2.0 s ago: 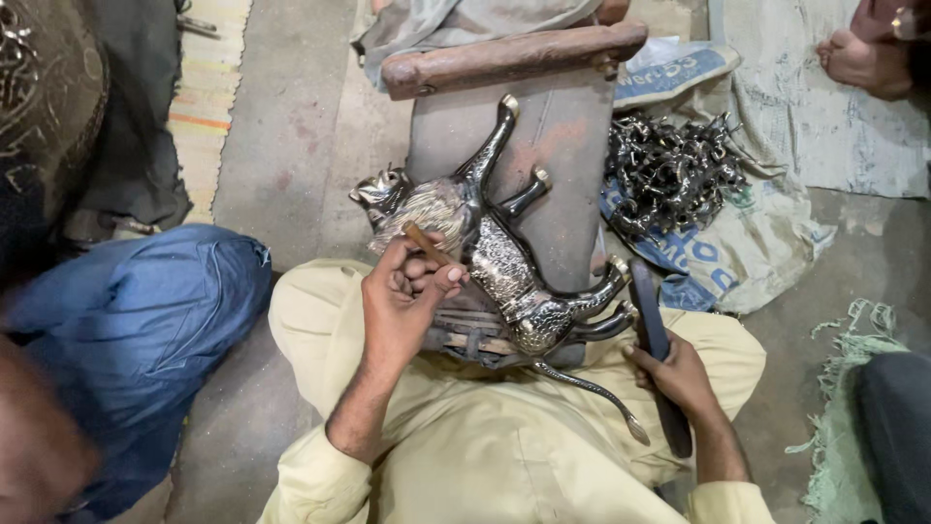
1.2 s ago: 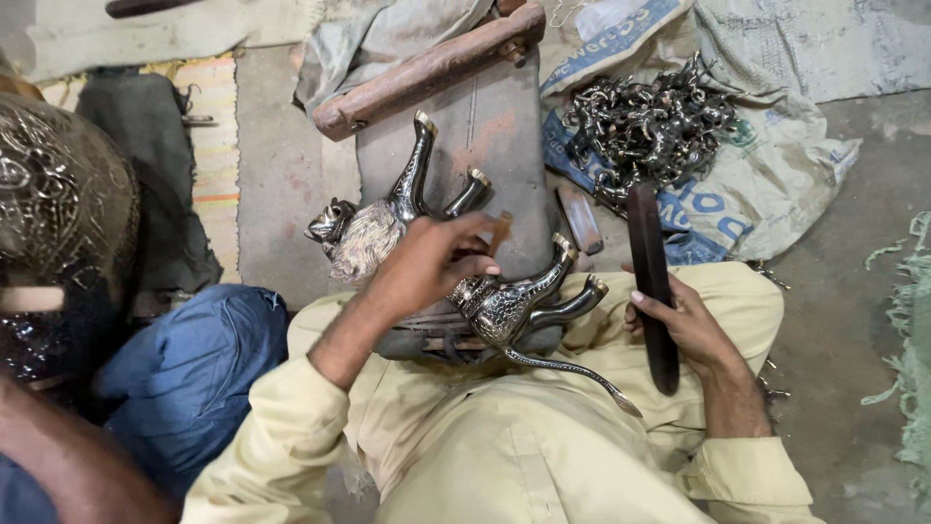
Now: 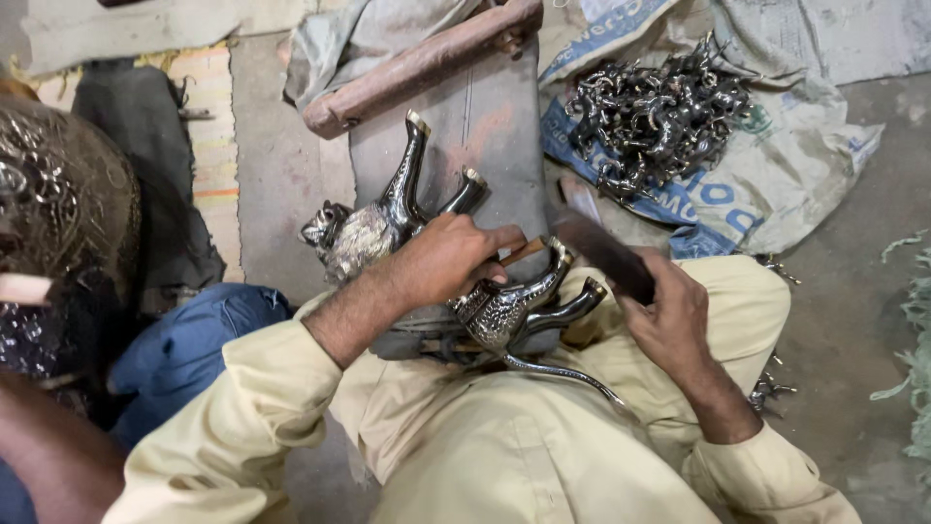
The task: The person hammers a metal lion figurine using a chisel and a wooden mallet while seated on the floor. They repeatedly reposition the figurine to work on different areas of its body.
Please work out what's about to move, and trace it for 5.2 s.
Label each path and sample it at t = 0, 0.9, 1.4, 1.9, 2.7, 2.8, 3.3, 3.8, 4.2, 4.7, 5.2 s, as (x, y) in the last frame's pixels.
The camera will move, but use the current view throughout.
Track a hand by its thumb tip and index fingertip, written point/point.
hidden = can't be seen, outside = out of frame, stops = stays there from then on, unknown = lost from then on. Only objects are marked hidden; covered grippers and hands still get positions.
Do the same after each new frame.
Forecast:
small orange-handled chisel: (512, 258) (505, 266) (515, 276) (515, 276) (514, 282) (515, 280) (511, 283) (512, 280) (517, 282) (516, 289) (510, 290)
dark flat wooden mallet stick: (628, 274) (624, 298) (618, 300) (619, 302) (638, 308) (628, 304) (622, 302) (619, 310) (616, 306) (623, 313) (630, 322)
left hand: (506, 280)/(516, 248) (499, 286)/(509, 255) (500, 294)/(516, 266) (503, 294)/(514, 266) (501, 299)/(517, 272) (500, 298)/(515, 271) (499, 299)/(516, 273) stops
right hand: (615, 290)/(632, 255) (620, 320)/(619, 279) (615, 316)/(629, 280) (617, 316)/(631, 280) (615, 322)/(626, 294) (621, 319)/(633, 291) (607, 335)/(625, 299) (622, 331)/(636, 294) (620, 326)/(634, 297) (618, 327)/(637, 299) (634, 344)/(633, 304)

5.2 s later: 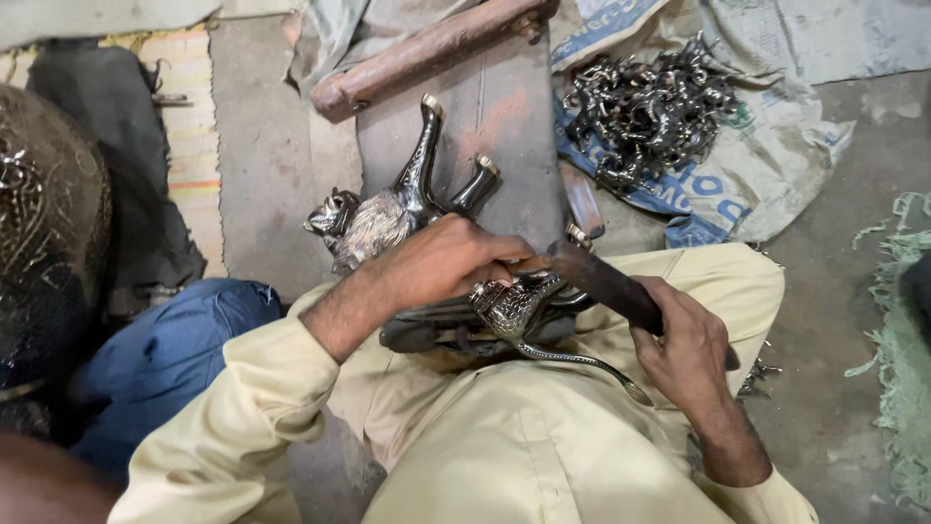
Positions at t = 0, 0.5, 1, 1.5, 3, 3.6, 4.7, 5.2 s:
small orange-handled chisel: (524, 266) (530, 267) (530, 263) (529, 269) (526, 274) (525, 268) (396, 280) (337, 268)
dark flat wooden mallet stick: (634, 301) (664, 297) (642, 289) (683, 292) (663, 312) (641, 299) (665, 273) (651, 232)
left hand: (510, 281)/(528, 256) (507, 281)/(531, 254) (512, 277)/(532, 252) (516, 281)/(534, 253) (494, 282)/(523, 261) (508, 282)/(535, 259) (412, 295)/(398, 272) (361, 281)/(341, 259)
right hand: (638, 323)/(638, 284) (631, 317)/(658, 275) (634, 308)/(659, 268) (644, 298)/(674, 272) (641, 325)/(668, 286) (645, 315)/(665, 279) (633, 285)/(644, 259) (617, 238)/(629, 239)

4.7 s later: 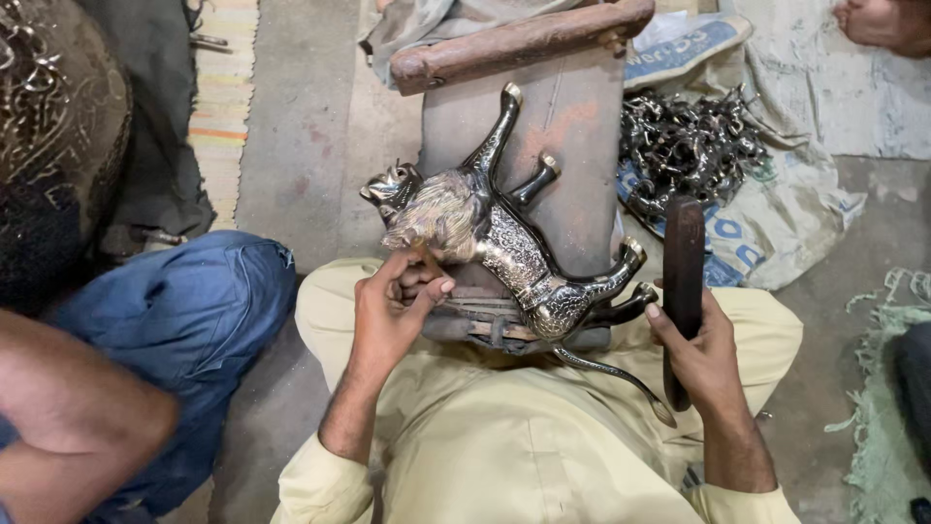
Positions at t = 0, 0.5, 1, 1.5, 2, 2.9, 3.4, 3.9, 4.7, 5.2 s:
small orange-handled chisel: (432, 263) (375, 241) (433, 251) (472, 229) (495, 225) (496, 230) (497, 228) (503, 231) (500, 230) (509, 234)
dark flat wooden mallet stick: (681, 303) (677, 262) (679, 258) (693, 270) (667, 230) (632, 203) (690, 201) (706, 218) (705, 198) (678, 219)
left hand: (446, 282)/(435, 256) (398, 258)/(381, 233) (448, 272)/(435, 244) (484, 245)/(474, 217) (499, 239)/(497, 217) (489, 238)/(491, 220) (489, 238)/(496, 219) (488, 238)/(496, 219) (483, 238)/(498, 217) (487, 237)/(504, 219)
right hand: (650, 309)/(662, 287) (644, 262)/(652, 266) (650, 261)/(655, 259) (666, 283)/(663, 266) (643, 281)/(652, 242) (655, 223)/(613, 177) (678, 215)/(639, 182) (687, 225)/(654, 189) (693, 210)/(659, 173) (680, 232)/(650, 186)

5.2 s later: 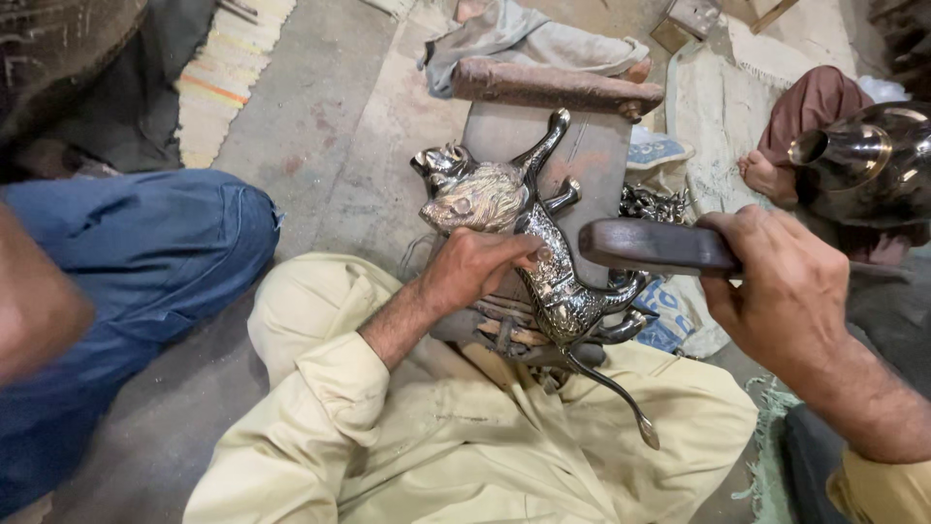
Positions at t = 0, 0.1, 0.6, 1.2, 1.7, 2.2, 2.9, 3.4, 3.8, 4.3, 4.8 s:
engraved metal lion figurine: (543, 245) (543, 245) (543, 245) (543, 245) (543, 245) (543, 245) (543, 245) (543, 245) (543, 245) (543, 245) (561, 259)
small orange-handled chisel: (535, 253) (535, 254) (534, 255) (530, 249) (523, 262) (523, 258) (522, 258) (526, 249) (452, 264) (442, 283) (423, 260)
dark flat wooden mallet stick: (710, 252) (730, 260) (722, 260) (709, 249) (716, 240) (724, 239) (740, 237) (749, 230) (732, 320) (676, 395) (676, 395)
left hand: (508, 254)/(538, 237) (510, 256)/(539, 237) (506, 253)/(539, 238) (528, 261)/(531, 240) (515, 265)/(528, 247) (509, 270)/(529, 252) (511, 261)/(530, 244) (520, 256)/(524, 237) (478, 287)/(470, 266) (455, 305)/(449, 280) (439, 268)/(428, 251)
right hand: (706, 265)/(696, 220) (708, 267)/(697, 228) (711, 271)/(704, 228) (698, 274)/(689, 225) (692, 251)/(673, 217) (698, 255)/(676, 217) (700, 256)/(687, 220) (712, 261)/(694, 225) (687, 336)/(693, 318) (626, 375)/(619, 368) (611, 282)/(604, 287)

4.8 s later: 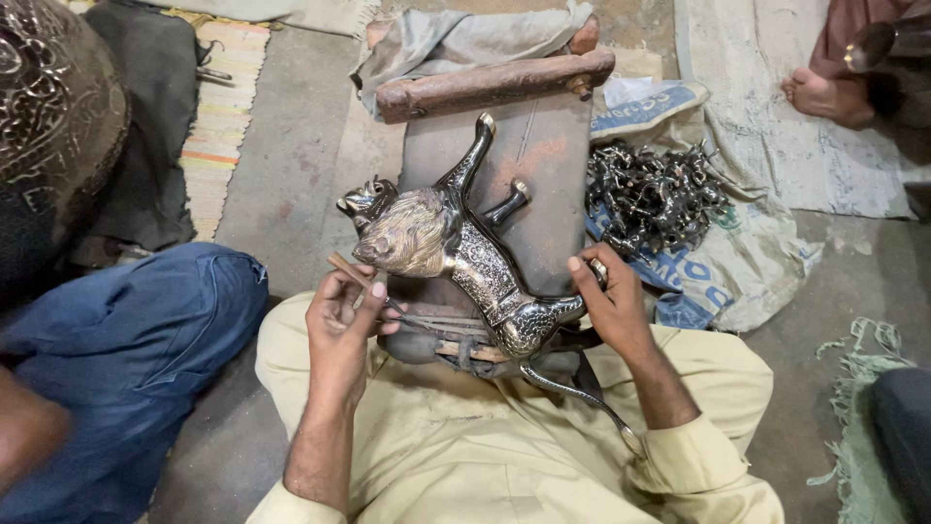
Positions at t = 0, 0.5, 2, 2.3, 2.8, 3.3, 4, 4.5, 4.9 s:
engraved metal lion figurine: (477, 262) (479, 259) (502, 216) (485, 191) (478, 273) (481, 281) stops
small orange-handled chisel: (364, 282) (357, 274) (522, 377) (468, 340) (382, 393) (380, 397) (319, 316) (381, 262) (406, 252)
dark flat wooden mallet stick: (589, 384) hidden hidden hidden hidden hidden hidden hidden (594, 332)
left hand: (378, 288)/(371, 271) (368, 276)/(363, 264) (553, 385)/(547, 370) (483, 349)/(483, 349) (416, 393)/(391, 400) (399, 396)/(379, 395) (339, 334)/(330, 307) (391, 270)/(382, 247) (419, 264)/(415, 239)
right hand: (575, 261)/(574, 265) (576, 265)/(570, 268) (550, 173)/(536, 119) (527, 161)/(521, 116) (546, 253)/(557, 222) (552, 259)/(561, 224) (557, 264)/(563, 222) (573, 292)/(574, 296) (587, 280)/(570, 280)

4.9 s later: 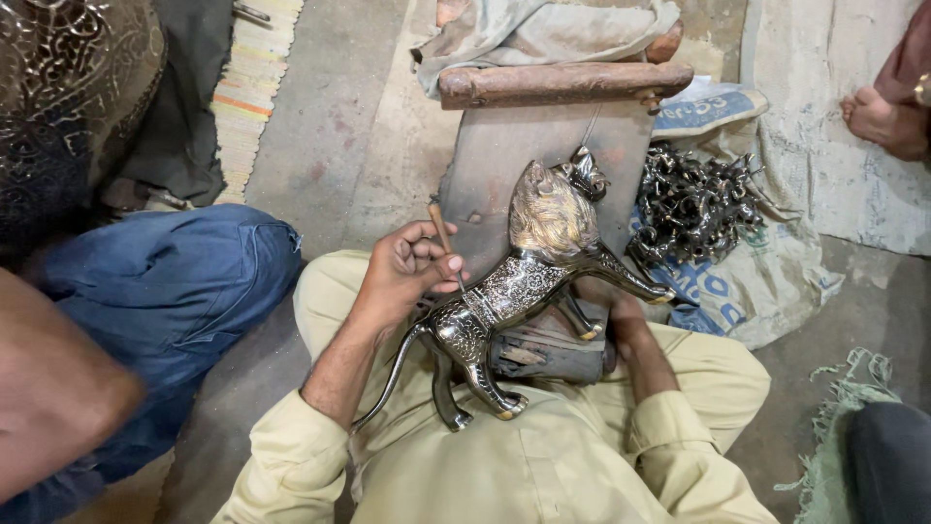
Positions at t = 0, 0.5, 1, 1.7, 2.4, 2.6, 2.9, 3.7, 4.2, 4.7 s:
small orange-handled chisel: (445, 245) (467, 236) (478, 238) (531, 275) (528, 276) (529, 276) (531, 270) (477, 238) (488, 236) (487, 233)
dark flat wooden mallet stick: (614, 342) (744, 276) (693, 240) (662, 250) (678, 224) (687, 212) (695, 239) (634, 237) (607, 194) (618, 165)
left hand: (458, 260)/(455, 231) (477, 253)/(478, 226) (490, 258)/(489, 229) (531, 292)/(530, 262) (531, 293)/(526, 264) (530, 291)/(526, 264) (529, 293)/(528, 266) (484, 260)/(487, 227) (490, 260)/(500, 231) (490, 258)/(498, 232)
right hand: (612, 283)/(594, 279) (731, 269)/(716, 263) (678, 267)/(661, 250) (640, 267)/(653, 233) (683, 255)/(678, 220) (681, 247)/(686, 218) (689, 253)/(684, 219) (625, 282)/(625, 258) (598, 237)/(608, 203) (621, 195)/(615, 163)

